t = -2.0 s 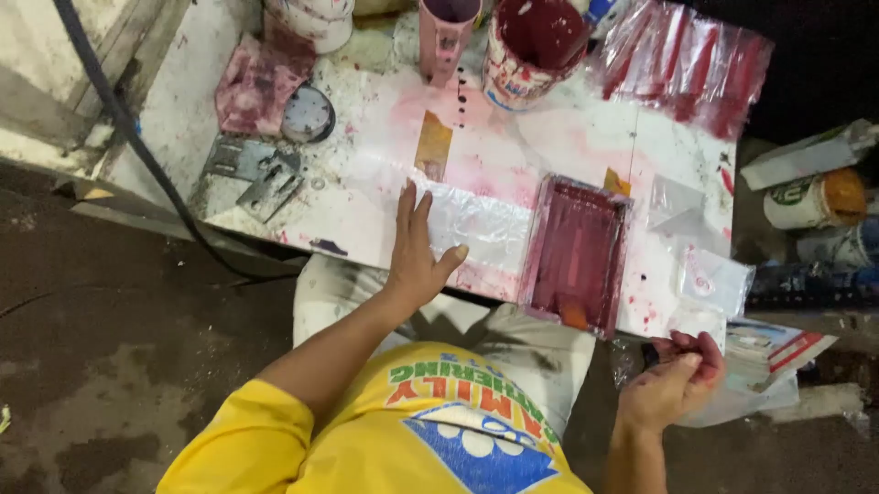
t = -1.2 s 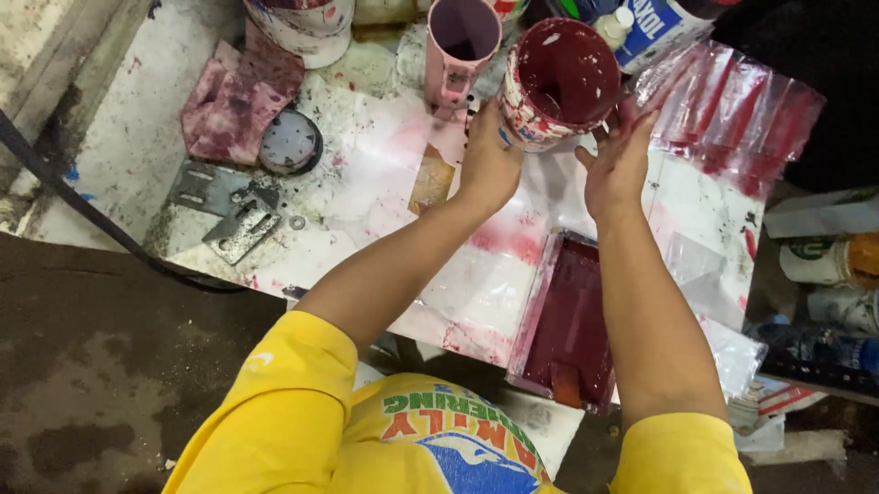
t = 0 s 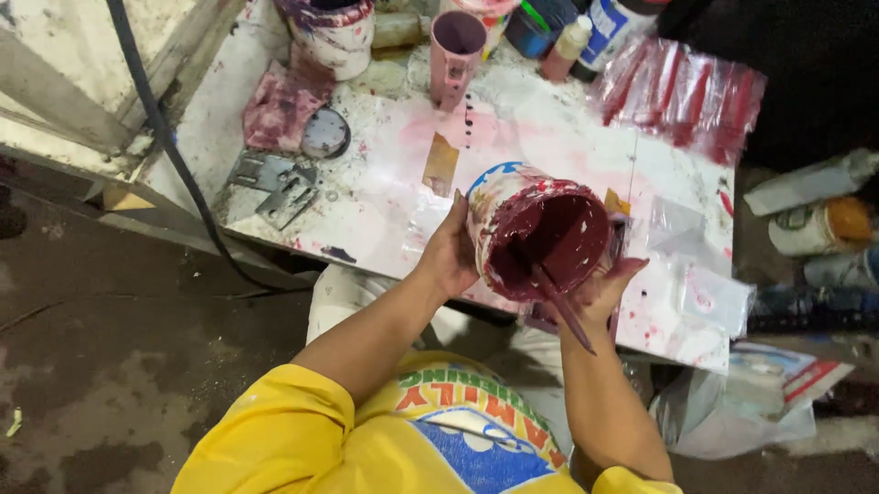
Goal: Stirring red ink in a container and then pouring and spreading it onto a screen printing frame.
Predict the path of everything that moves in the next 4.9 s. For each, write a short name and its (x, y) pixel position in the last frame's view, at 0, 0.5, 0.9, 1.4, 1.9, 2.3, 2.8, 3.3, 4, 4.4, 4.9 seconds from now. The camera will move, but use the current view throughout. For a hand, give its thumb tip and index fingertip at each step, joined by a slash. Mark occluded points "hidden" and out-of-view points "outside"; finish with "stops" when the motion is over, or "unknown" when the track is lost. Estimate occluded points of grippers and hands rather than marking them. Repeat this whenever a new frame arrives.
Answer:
ink-stained white tub of red ink: (536, 233) (535, 273) (527, 254) (557, 203) (568, 199) (555, 202) (546, 215) (538, 226) (540, 247) (550, 255) (547, 250)
red-coated stirring stick: (556, 299) (551, 342) (544, 330) (569, 274) (574, 279) (588, 262) (574, 278) (557, 294) (579, 297) (559, 312) (573, 314)
left hand: (464, 194)/(501, 198) (454, 226)/(510, 234) (452, 214)/(503, 218) (477, 169)/(527, 184) (494, 164)/(533, 177) (488, 169)/(522, 183) (478, 178)/(508, 191) (475, 183)/(506, 200) (469, 205)/(503, 215) (489, 205)/(517, 218) (483, 204)/(511, 217)
right hand: (640, 259)/(591, 213) (640, 362)/(619, 293) (529, 368)/(551, 339) (564, 298)/(571, 282) (578, 294)/(575, 282) (584, 283)/(591, 270) (579, 295)/(576, 282) (564, 307)/(559, 297) (575, 311)/(576, 305) (560, 325)/(556, 315) (578, 325)/(572, 316)

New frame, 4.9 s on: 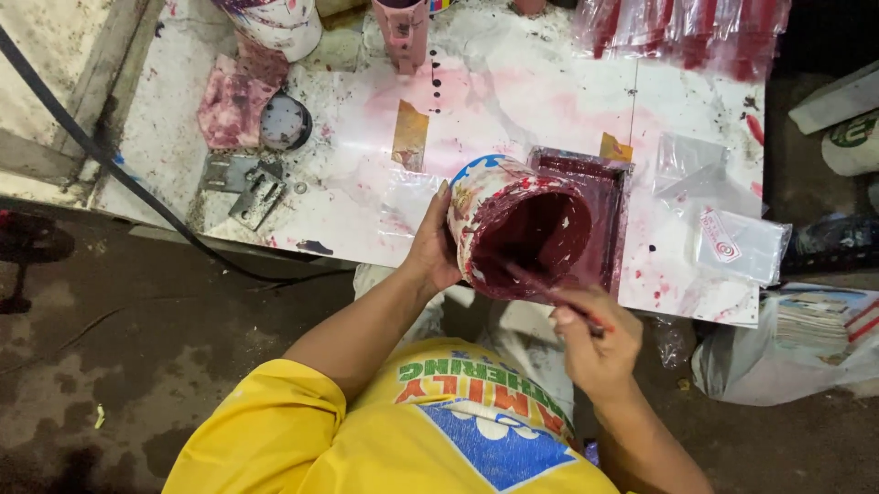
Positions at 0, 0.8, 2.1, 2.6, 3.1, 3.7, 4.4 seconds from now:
ink-stained white tub of red ink: (518, 228) (538, 204) (505, 213) stops
red-coated stirring stick: (551, 295) (580, 273) (552, 268) (550, 269) (533, 272) (540, 278) (531, 276)
left hand: (448, 184)/(488, 192) (470, 157)/(503, 167) (437, 173)/(474, 182) (439, 169)/(469, 173) (434, 167)/(468, 175) (436, 171)/(470, 177) (426, 171)/(468, 181)
right hand: (556, 307)/(550, 297) (579, 279)/(574, 277) (556, 286)/(553, 269) (559, 287)/(551, 273) (535, 279)/(530, 273) (547, 288)/(541, 283) (536, 298)/(531, 281)

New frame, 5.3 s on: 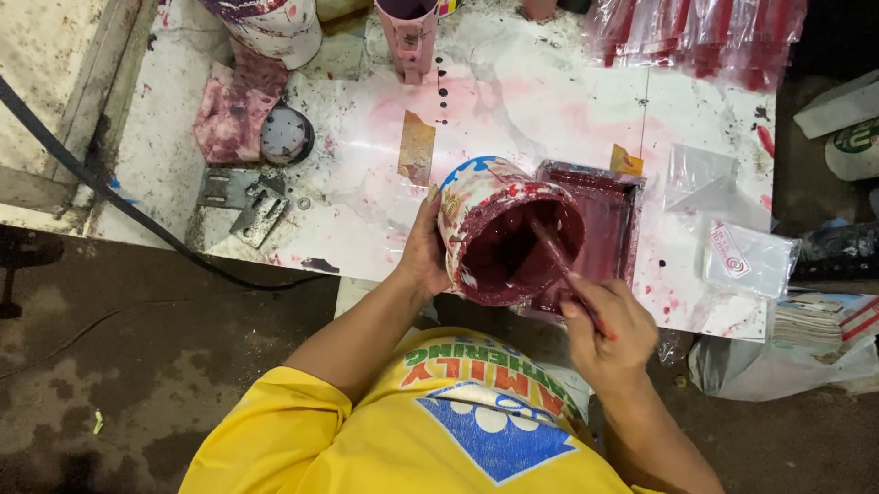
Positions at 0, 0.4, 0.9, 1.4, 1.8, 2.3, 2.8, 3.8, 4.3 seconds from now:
red-coated stirring stick: (569, 274) (566, 275) (562, 275) (552, 284) (555, 286) (562, 277) (541, 283) (556, 290) (555, 273)
right hand: (567, 304)/(570, 285) (562, 299)/(561, 281) (559, 296)/(555, 278) (552, 300)/(548, 287) (557, 300)/(552, 290) (566, 297)/(562, 285) (529, 309)/(533, 283) (551, 298)/(548, 290) (564, 294)/(559, 286)

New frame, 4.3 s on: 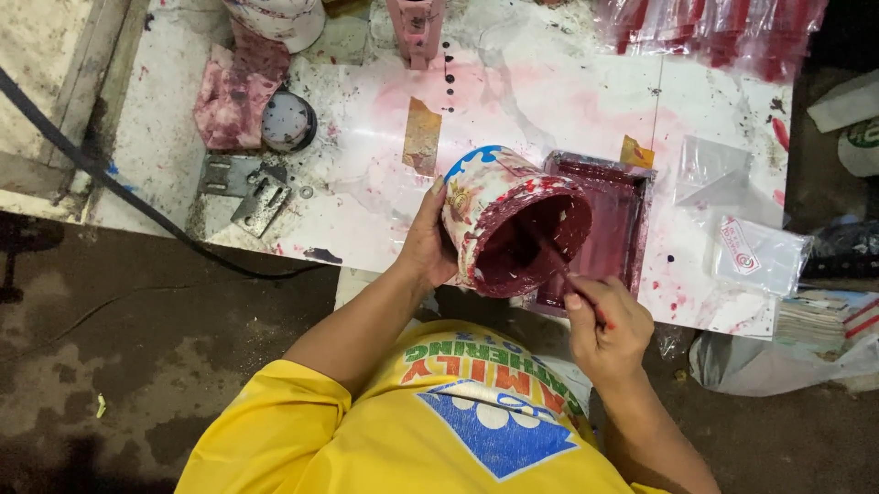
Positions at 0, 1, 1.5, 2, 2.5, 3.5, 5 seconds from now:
red-coated stirring stick: (563, 269) (573, 282) (565, 294) (567, 296) (575, 283) (572, 291) (558, 297)
right hand: (572, 291)/(566, 282) (585, 293)/(573, 283) (574, 297)/(560, 293) (576, 299)/(562, 295) (583, 295)/(574, 289) (591, 299)/(579, 292) (559, 313)/(554, 297)

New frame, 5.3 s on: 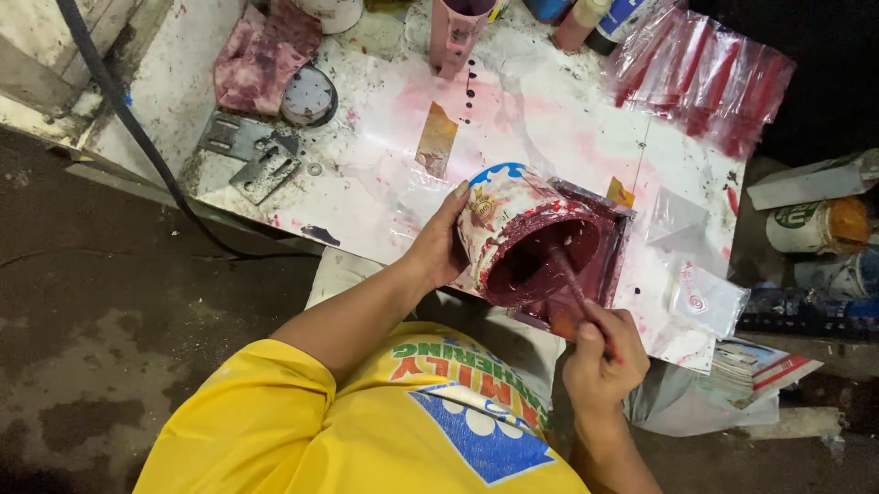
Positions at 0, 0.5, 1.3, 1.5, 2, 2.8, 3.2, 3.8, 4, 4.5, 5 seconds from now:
red-coated stirring stick: (575, 295) (543, 309) (574, 294) (550, 305) (562, 306) (565, 300) (576, 298) (576, 299) (562, 308) (561, 307) (571, 297)
right hand: (590, 322)/(589, 304) (559, 326)/(549, 313) (587, 318)/(586, 301) (571, 325)/(560, 315) (575, 318)/(568, 308) (598, 323)/(584, 311) (584, 318)/(578, 305) (585, 319)/(582, 300) (590, 325)/(578, 315) (570, 319)/(561, 311) (608, 340)/(597, 324)

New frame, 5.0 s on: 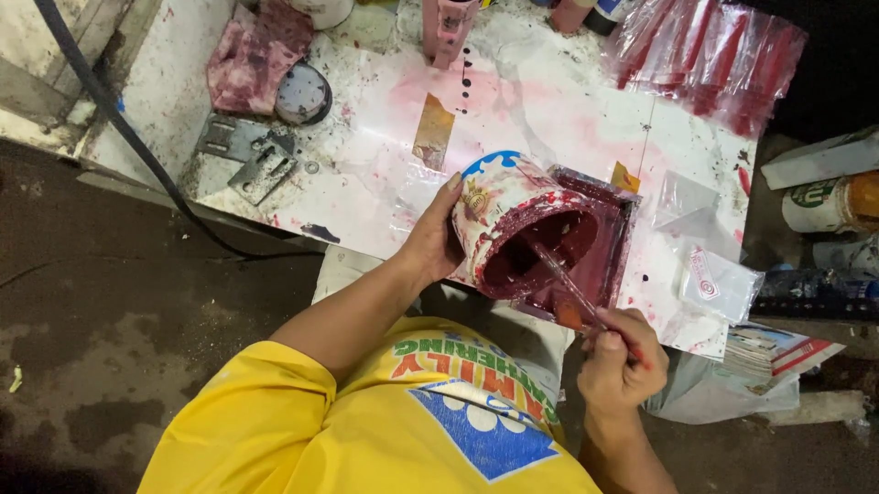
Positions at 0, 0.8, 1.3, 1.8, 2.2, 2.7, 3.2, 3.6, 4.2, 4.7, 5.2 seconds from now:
red-coated stirring stick: (573, 288) (553, 299) (579, 284) (558, 303) (578, 289) (560, 302) (573, 297) (550, 306) (568, 298) (583, 293) (550, 299)
right hand: (611, 331)/(601, 314) (562, 309)/(555, 303) (600, 304)/(589, 294) (584, 312)/(569, 307) (591, 307)/(585, 298) (591, 319)/(577, 313) (588, 314)/(581, 306) (580, 326)/(569, 317) (578, 304)/(568, 302) (571, 319)/(585, 296) (566, 318)/(562, 305)

